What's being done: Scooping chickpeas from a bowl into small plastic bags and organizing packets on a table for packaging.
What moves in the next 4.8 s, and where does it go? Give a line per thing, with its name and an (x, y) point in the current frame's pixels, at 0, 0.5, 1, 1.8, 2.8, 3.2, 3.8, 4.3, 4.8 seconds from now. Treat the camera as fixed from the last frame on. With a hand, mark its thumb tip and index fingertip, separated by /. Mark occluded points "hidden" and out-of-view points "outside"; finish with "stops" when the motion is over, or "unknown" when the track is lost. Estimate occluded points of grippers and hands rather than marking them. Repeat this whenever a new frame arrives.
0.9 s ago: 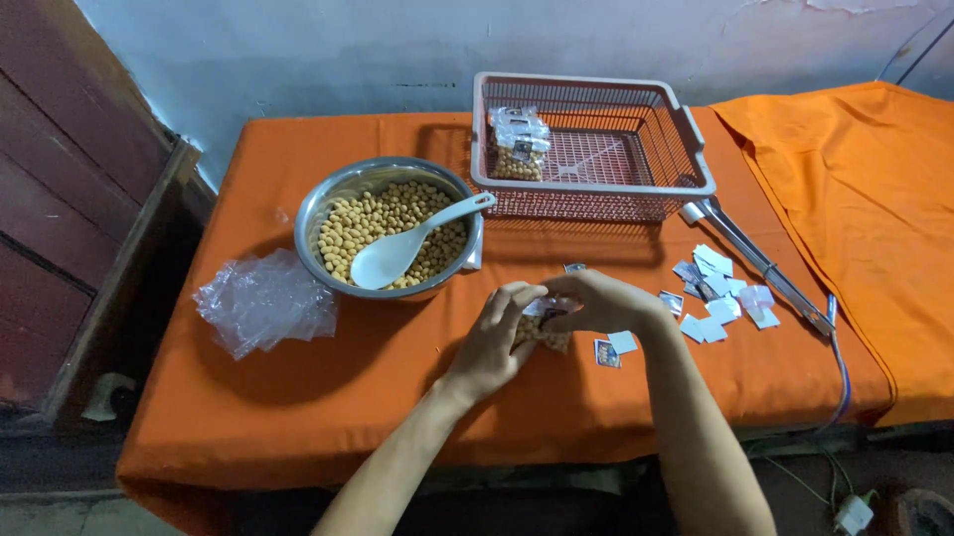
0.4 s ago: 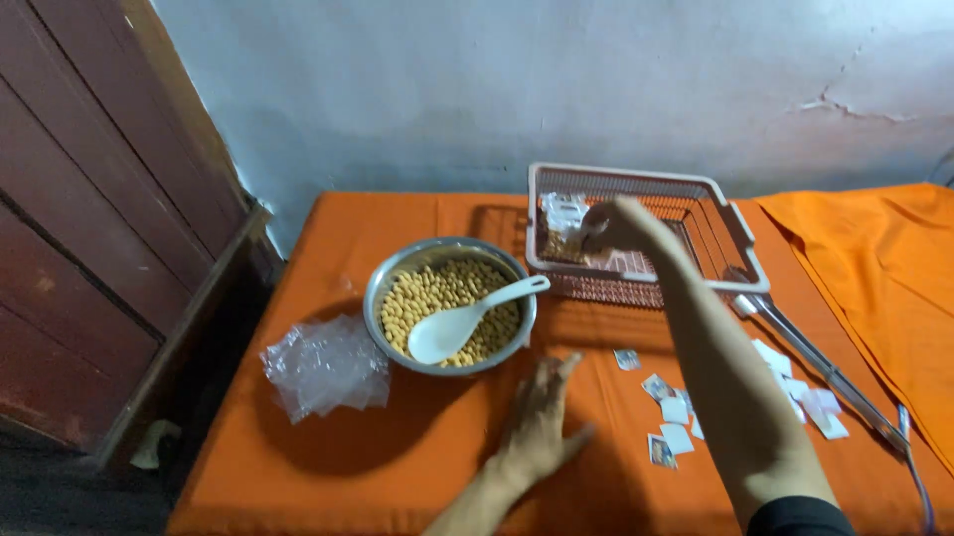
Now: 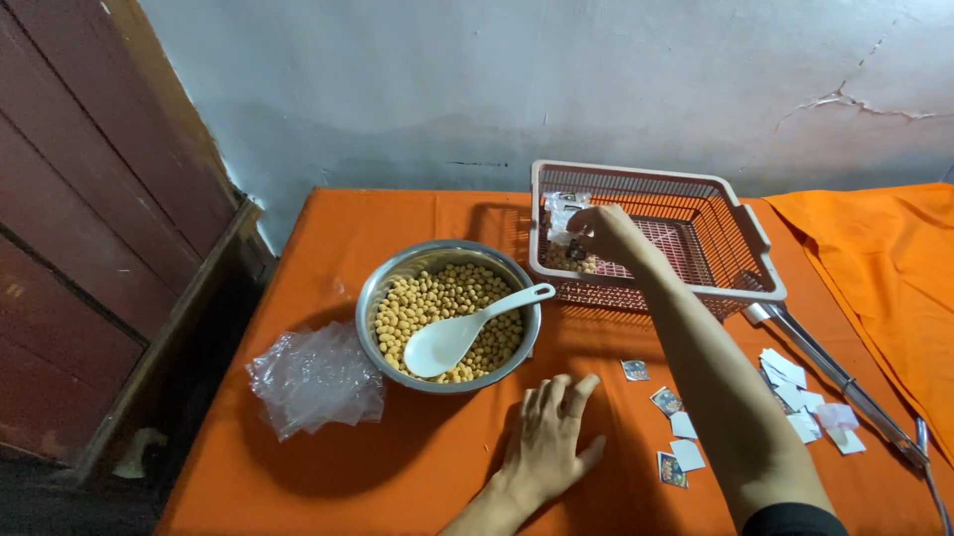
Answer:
small printed paper label: (672, 469) (672, 469) (678, 469) (688, 469) (711, 490) (755, 481) (746, 495) (740, 493) (751, 509)
left hand: (602, 438)/(594, 382) (605, 438)/(591, 388) (576, 419)/(579, 403) (573, 457)/(579, 453) (681, 487)/(692, 457) (700, 479)/(681, 421) (382, 432)/(356, 394) (360, 414)/(352, 417) (360, 426)/(345, 432)
right hand: (581, 235)/(568, 229) (578, 248)/(581, 263) (629, 456)/(623, 442) (684, 490)/(682, 455) (708, 492)/(708, 460) (749, 478)/(754, 435) (727, 478)/(735, 465) (723, 473)/(731, 461) (775, 479)/(769, 464)

